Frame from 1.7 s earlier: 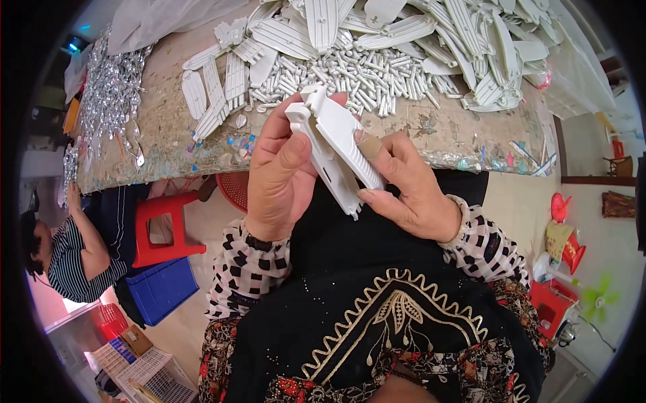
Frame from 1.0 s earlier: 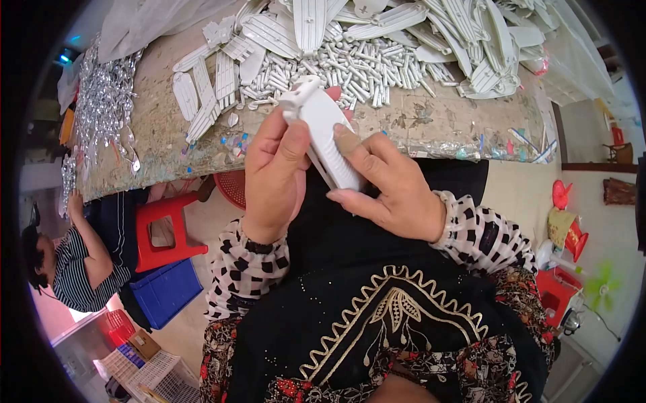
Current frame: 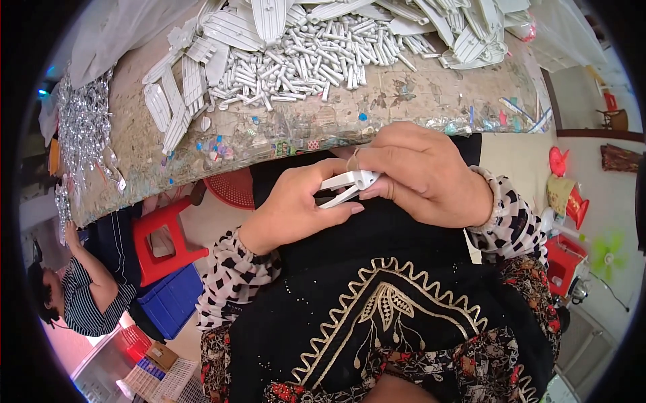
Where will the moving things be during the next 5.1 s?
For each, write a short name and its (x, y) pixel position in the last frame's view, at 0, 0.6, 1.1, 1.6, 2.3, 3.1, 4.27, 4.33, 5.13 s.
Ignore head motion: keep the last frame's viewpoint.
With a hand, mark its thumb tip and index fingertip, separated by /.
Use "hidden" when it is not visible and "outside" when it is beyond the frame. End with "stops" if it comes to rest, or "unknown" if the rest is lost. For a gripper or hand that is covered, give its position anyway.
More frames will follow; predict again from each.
white plastic hinge base plate: (338, 181) (316, 150) (321, 141) (321, 135) (321, 137) (322, 140) hidden hidden hidden
white oval ribbed plastic plate: (341, 196) (331, 155) (333, 149) (327, 142) (322, 148) (325, 146) (544, 81) (573, 93) (597, 90)
left hand: (351, 212)/(353, 170) (335, 180)/(324, 157) (337, 170)/(328, 153) (321, 161)/(305, 144) (314, 157)/(309, 139) (317, 159)/(311, 135) (409, 120)/(409, 110) (413, 130)/(416, 126) (407, 128)/(416, 136)
right hand: (370, 192)/(357, 164) (378, 88)/(374, 78) (376, 83)/(374, 73) (369, 117)/(357, 106) (336, 137)/(329, 123) (277, 104)/(286, 103) (532, 131)/(528, 126) (561, 132)/(557, 125) (582, 118)/(573, 123)

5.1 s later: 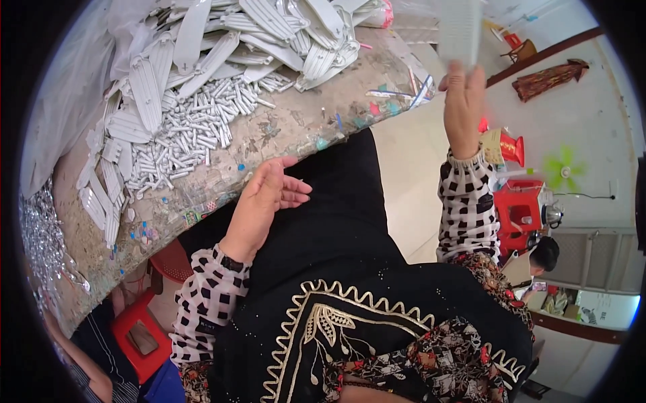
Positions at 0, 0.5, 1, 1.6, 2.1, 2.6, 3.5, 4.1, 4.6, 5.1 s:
white plastic hinge base plate: hidden hidden (289, 184) (293, 198) hidden hidden hidden hidden hidden hidden
white oval ribbed plastic plate: (459, 32) (390, 78) (300, 166) (303, 178) (452, 53) (443, 40) outside hidden hidden hidden
left hand: (275, 161)/(295, 163) (279, 155)/(301, 160) (242, 164)/(277, 128) (257, 200)/(285, 138) (255, 150)/(303, 147) (255, 158)/(302, 158) (282, 167)/(298, 167) (188, 187)/(193, 178) (104, 193)/(93, 195) (109, 180)/(92, 183)
right hand: (453, 67)/(448, 78) (395, 97)/(402, 102) (356, 182)/(329, 200) (359, 190)/(327, 202) (448, 95)/(445, 94) (446, 79)/(446, 82) outside (269, 206)/(245, 189) (274, 214)/(255, 197) (263, 212)/(249, 194)

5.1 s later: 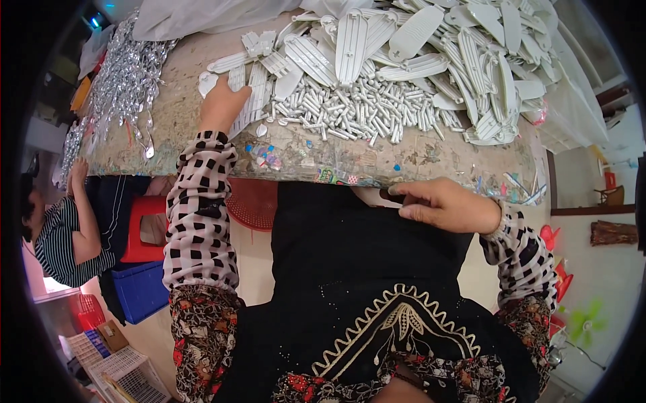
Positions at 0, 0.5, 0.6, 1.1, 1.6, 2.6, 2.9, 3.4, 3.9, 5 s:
white plastic hinge base plate: (236, 83) (218, 87) (208, 95) (268, 86) (349, 87) (397, 99) (394, 94) (391, 100) (379, 91) (428, 167)
white oval ribbed plastic plate: (350, 47) (350, 47) (352, 40) (346, 100) (400, 133) (418, 95) (419, 97) (417, 106) (399, 97) (434, 170)
left hand: (249, 88)/(226, 78) (221, 86)/(211, 78) (204, 91)/(205, 80) (306, 96)/(298, 74) (375, 86)/(365, 73) (384, 77)/(387, 64) (387, 79)/(390, 61) (391, 92)/(388, 70) (386, 87)/(382, 75) (425, 191)/(422, 170)
right hand: (406, 215)/(396, 192) (370, 74)/(347, 60) (363, 71)/(340, 61) (361, 113)/(353, 93) (398, 117)/(399, 99) (412, 142)/(418, 88) (417, 146)/(418, 92) (418, 153)/(413, 101) (392, 143)/(396, 94) (457, 172)/(454, 160)

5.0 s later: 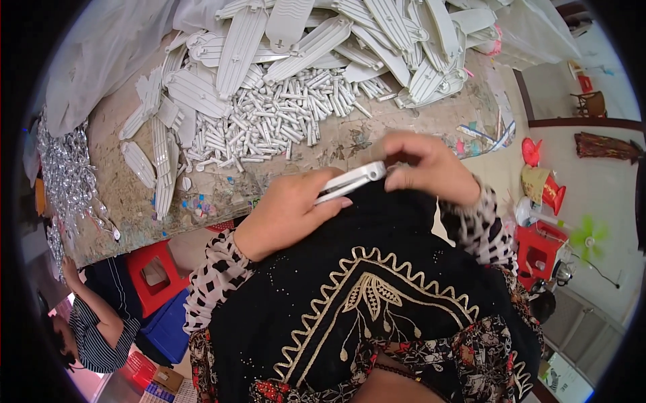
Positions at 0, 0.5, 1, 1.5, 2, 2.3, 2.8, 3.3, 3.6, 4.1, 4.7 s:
white plastic hinge base plate: (346, 178) (308, 162) (314, 163) (320, 170) (320, 178) (305, 158) hidden hidden hidden hidden hidden
white oval ribbed plastic plate: (348, 188) (312, 168) (317, 169) (324, 176) (324, 184) (310, 165) (341, 121) (553, 132) (576, 125) (483, 114) (489, 113)
small white plastic pin: hidden hidden (333, 144) (336, 161) hidden hidden hidden hidden hidden hidden hidden
left hand: (348, 207)/(343, 178) (301, 185)/(288, 176) (303, 187)/(294, 177) (308, 191)/(300, 182) (308, 193)/(304, 185) (303, 178)/(294, 165) (346, 107)/(348, 96) (337, 146)/(346, 148) (328, 147)/(340, 150) stops
right hand: (383, 172)/(378, 155) (367, 120)/(359, 100) (334, 150)/(334, 138) (329, 140)/(326, 132) (290, 145)/(303, 146) (314, 109)/(314, 99) (347, 175)/(333, 158) (510, 149)/(513, 149) (545, 145)/(535, 139) (484, 143)/(484, 148) (499, 157)/(479, 149)

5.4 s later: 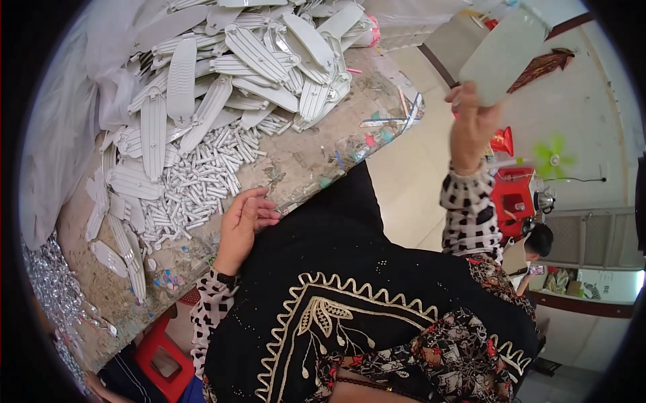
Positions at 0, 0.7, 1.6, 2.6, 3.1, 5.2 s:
white oval ribbed plastic plate: (503, 55) (388, 54) hidden hidden hidden hidden
white oval ribbed plastic plate: (109, 259) (109, 259) (109, 259) (109, 259) (112, 254) (252, 195)
right hand: (457, 86)/(455, 82) (389, 102)/(390, 84) (273, 245)/(246, 239) (266, 244)/(246, 227) (265, 245)/(247, 229) (273, 212)/(259, 170)

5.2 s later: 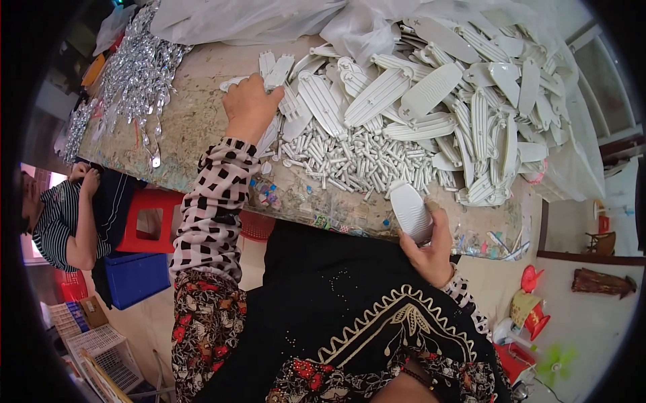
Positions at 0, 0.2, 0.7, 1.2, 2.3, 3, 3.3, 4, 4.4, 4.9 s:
white oval ribbed plastic plate: (411, 213) (406, 211) (408, 210) (434, 208) (398, 196) (387, 194) (386, 185) (397, 224) (421, 228) (420, 242)
white plastic hinge base plate: (280, 72) (278, 74) (259, 49) (259, 141) (363, 188) (359, 194) (351, 167) (373, 192) (410, 212) (408, 228)
left hand: (281, 91)/(257, 86) (273, 89)/(256, 80) (242, 71)/(233, 58) (227, 94)/(251, 68) (368, 163)/(380, 137) (363, 166)/(378, 140) (373, 173)/(378, 145) (397, 201)/(388, 190) (416, 240)/(414, 212) (406, 265)/(415, 234)
right hand: (404, 235)/(427, 202) (401, 234)/(422, 201) (402, 233)/(424, 199) (430, 223)/(443, 185) (382, 232)/(400, 178) (366, 235)/(383, 177) (364, 228)/(383, 173) (406, 197)/(404, 173) (435, 219)/(437, 207) (436, 233)/(439, 227)

